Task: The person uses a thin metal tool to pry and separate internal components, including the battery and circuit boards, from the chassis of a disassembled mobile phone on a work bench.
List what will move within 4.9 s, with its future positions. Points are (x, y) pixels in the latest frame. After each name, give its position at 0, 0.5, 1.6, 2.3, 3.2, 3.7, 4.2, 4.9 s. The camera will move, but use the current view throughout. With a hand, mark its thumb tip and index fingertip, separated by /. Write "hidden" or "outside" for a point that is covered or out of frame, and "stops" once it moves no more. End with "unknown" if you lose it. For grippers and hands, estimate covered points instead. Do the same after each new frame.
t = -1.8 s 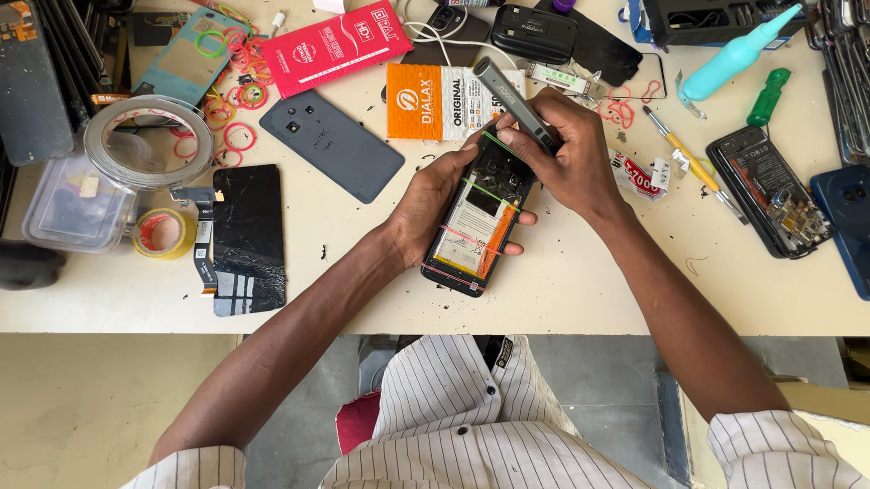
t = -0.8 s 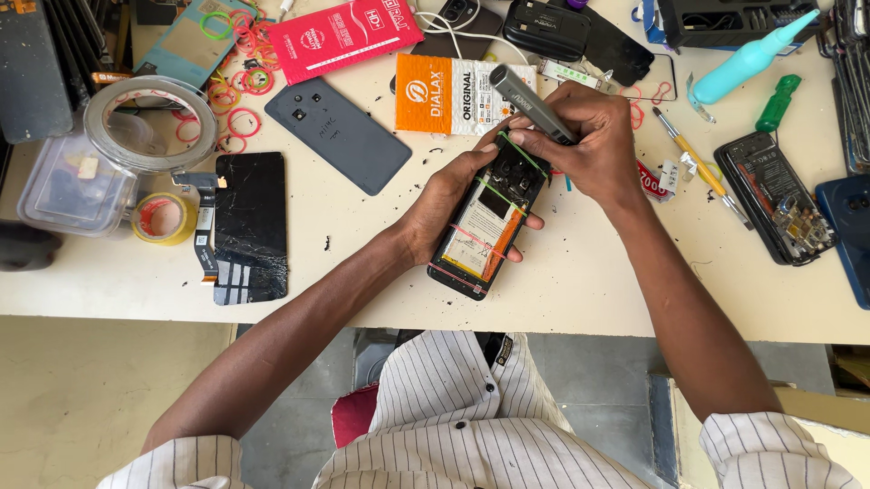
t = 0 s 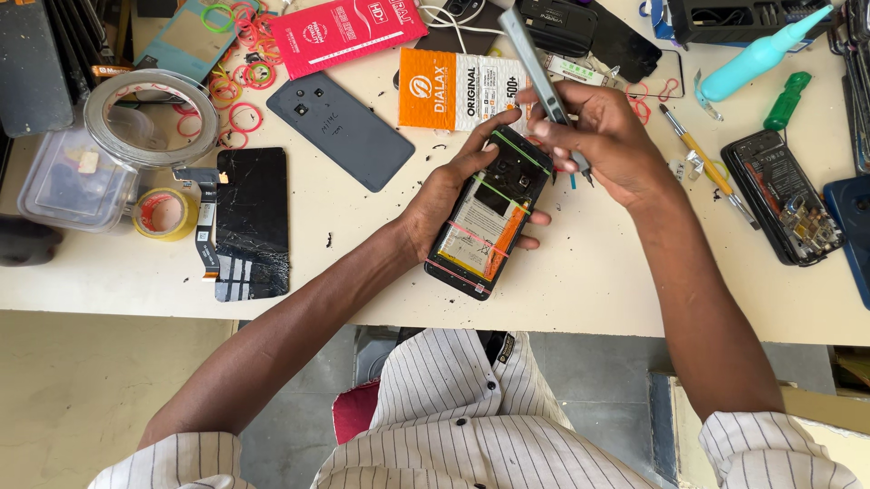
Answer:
grey pen-shaped electric screwdriver: (546, 94) (634, 75) (618, 102) (612, 105) (614, 103) (612, 104) (613, 103) (600, 34)
green rubber band: (522, 151) (512, 163) (514, 166) (514, 167) (509, 163) stops
pink rubber band: (457, 277) (450, 290) (452, 292) (454, 294) stops
pink rubber band: (477, 239) (468, 253) (470, 254) stops
left hand: (490, 144)/(520, 117) (494, 145)/(508, 140) (494, 146)/(510, 139) (504, 152)/(512, 139) (512, 164)/(510, 140) (513, 167)/(511, 142) (513, 168)/(511, 141) (503, 175)/(520, 133)
right hand: (539, 134)/(526, 105) (575, 102)/(596, 77) (541, 126)/(575, 112) (534, 126)/(563, 113) (531, 128)/(561, 108) (530, 126)/(562, 109) (533, 126)/(562, 108) (584, 77)/(581, 55)

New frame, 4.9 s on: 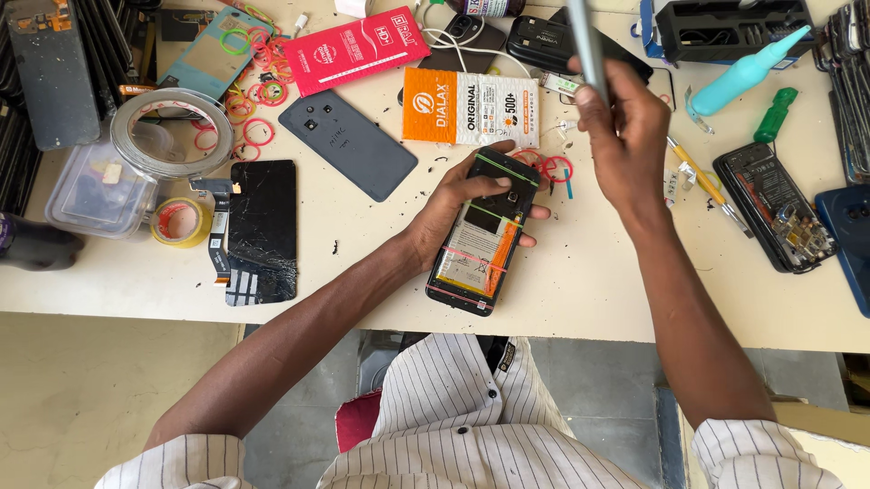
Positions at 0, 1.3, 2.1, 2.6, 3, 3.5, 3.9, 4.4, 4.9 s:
opened black phone with exposed battery: (484, 232) (482, 223) (481, 224) (473, 205) (434, 150) (501, 221) (495, 224) (487, 225) (486, 224)
grey pen-shaped electric screwdriver: (589, 54) (527, 142) stops
green rubber band: (508, 170) (503, 151) hidden hidden hidden hidden hidden hidden hidden
pink rubber band: (459, 296) (461, 288) (450, 289) (460, 275) (476, 216) (587, 206) (529, 157) (509, 158) (516, 165)
pink rubber band: (474, 258) (476, 249) (469, 252) (467, 233) (453, 176) (544, 214) (509, 193) (505, 202) (504, 201)
left hand: (500, 186)/(516, 146) (498, 166)/(515, 158) (497, 172)/(511, 147) (461, 135)/(500, 121) (349, 117)/(441, 90) (480, 112)/(570, 189) (487, 129)/(551, 168) (514, 182)/(520, 175) (512, 180)/(509, 175)
right hand: (575, 93)/(573, 74) (508, 156)/(527, 121) (551, 119)/(578, 104) (549, 120)/(568, 97) (504, 189)/(477, 162) (584, 190)/(543, 155) (544, 139)/(549, 102) (523, 162)/(526, 128) (524, 161)/(538, 137)

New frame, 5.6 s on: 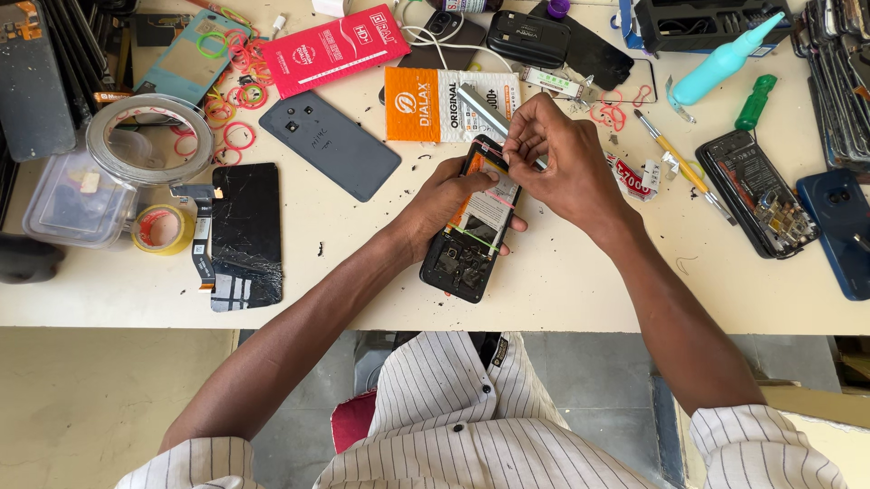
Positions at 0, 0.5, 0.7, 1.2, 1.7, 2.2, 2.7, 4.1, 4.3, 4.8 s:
opened black phone with exposed battery: (473, 220) (476, 222) (478, 220) (478, 220) (474, 210) (476, 195) (478, 195) (499, 211) (483, 184) (464, 151)
pink rubber band: (491, 196) (496, 203) (496, 201) (498, 201) (488, 184) (475, 162) (480, 163) hidden hidden hidden
left hand: (496, 176)/(499, 169) (502, 177)/(503, 173) (502, 174)/(505, 170) (504, 178)/(504, 175) (487, 165)/(513, 156) (480, 183)/(500, 145) (489, 182)/(500, 150) (497, 204)/(534, 155) (468, 122)/(527, 136) (401, 115)/(460, 86)
right hand: (510, 160)/(517, 137) (510, 162)/(517, 134) (505, 152)/(533, 120) (520, 120)/(547, 106) (575, 87)/(595, 74) (492, 172)/(487, 125) (496, 171)/(511, 142) (596, 72)/(614, 56) (544, 120)/(546, 100) (539, 153)/(517, 140)

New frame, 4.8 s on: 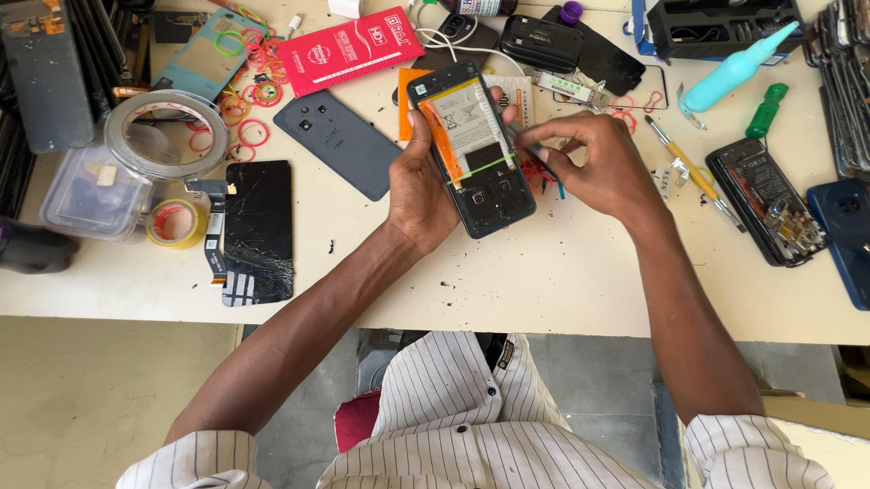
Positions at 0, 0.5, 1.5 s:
opened black phone with exposed battery: (470, 149) (472, 117) (491, 181)
left hand: (409, 112)/(468, 85) (347, 95)/(442, 55) (502, 168)/(523, 156)
right hand: (545, 152)/(522, 140) (555, 122)/(523, 115) (533, 125)/(528, 111)

